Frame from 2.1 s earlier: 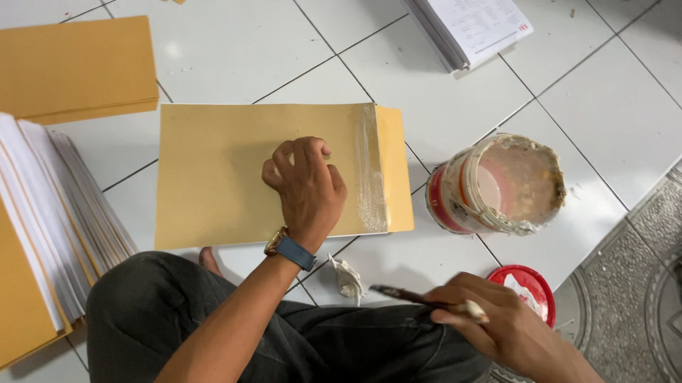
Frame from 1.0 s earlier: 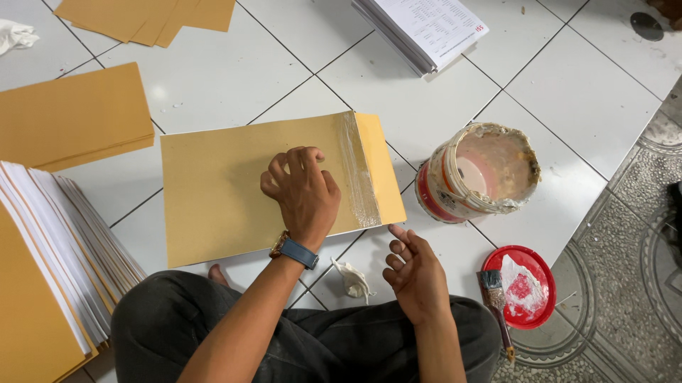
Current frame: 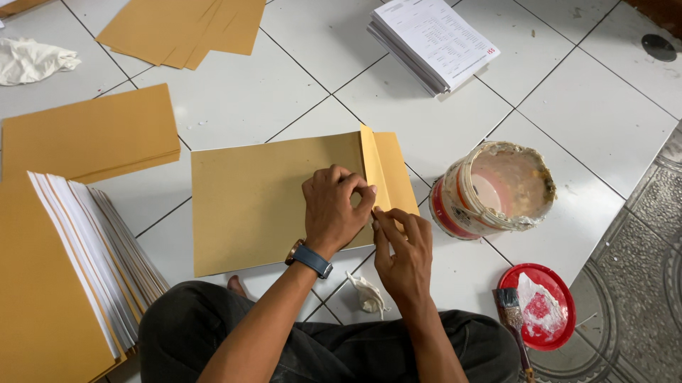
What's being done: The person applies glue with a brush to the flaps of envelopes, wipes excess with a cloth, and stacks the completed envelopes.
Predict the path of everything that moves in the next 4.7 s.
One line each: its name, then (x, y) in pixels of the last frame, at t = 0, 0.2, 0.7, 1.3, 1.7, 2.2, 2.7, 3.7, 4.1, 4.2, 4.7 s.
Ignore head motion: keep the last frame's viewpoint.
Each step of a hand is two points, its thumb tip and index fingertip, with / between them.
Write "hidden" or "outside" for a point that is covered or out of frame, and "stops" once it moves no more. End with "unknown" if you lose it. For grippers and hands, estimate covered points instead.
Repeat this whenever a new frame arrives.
small white cloth: (368, 295) (370, 287) (424, 208) (373, 136) (377, 152) (384, 178) (394, 211) (383, 204) (353, 129) (359, 167) (366, 159)
left hand: (375, 190)/(362, 196) (367, 188)/(360, 196) (365, 189)/(357, 196) (362, 186)/(352, 198) (363, 188)/(353, 195) (361, 188)/(347, 184) (363, 190)/(350, 186) (350, 190)/(346, 184) (340, 196)/(344, 185) (335, 196)/(340, 184) (325, 195)/(338, 182)
right hand: (378, 224)/(375, 211) (377, 279)/(377, 259) (418, 211)/(425, 206) (372, 142)/(379, 143) (371, 156)/(386, 145) (380, 179)/(390, 163) (386, 206)/(399, 189) (377, 205)/(386, 210) (351, 140)/(361, 141) (357, 173)/(369, 176) (362, 173)/(375, 173)

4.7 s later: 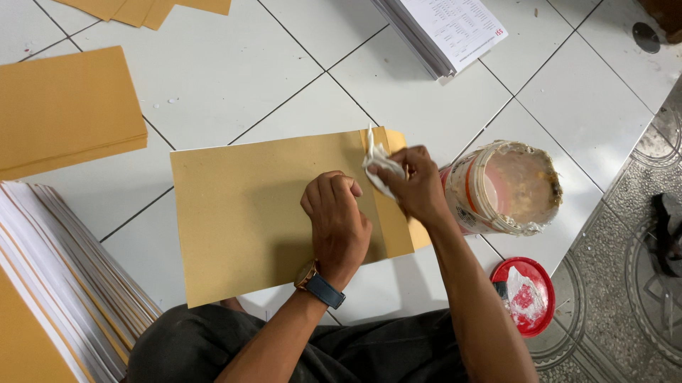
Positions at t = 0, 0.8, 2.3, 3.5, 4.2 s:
small white cloth: (379, 165) (378, 117) (402, 189) (419, 233) (285, 164)
brown envelope: (290, 214) (292, 211) (285, 212) (244, 283) (242, 281)
left hand: (338, 211)/(356, 199) (344, 202)/(358, 198) (344, 210)/(357, 207) (245, 219)/(232, 188) (265, 210)/(254, 192)
right hand: (374, 180)/(386, 178) (380, 109)/(387, 118) (400, 195)/(402, 193) (419, 226)/(421, 217) (283, 163)/(286, 152)

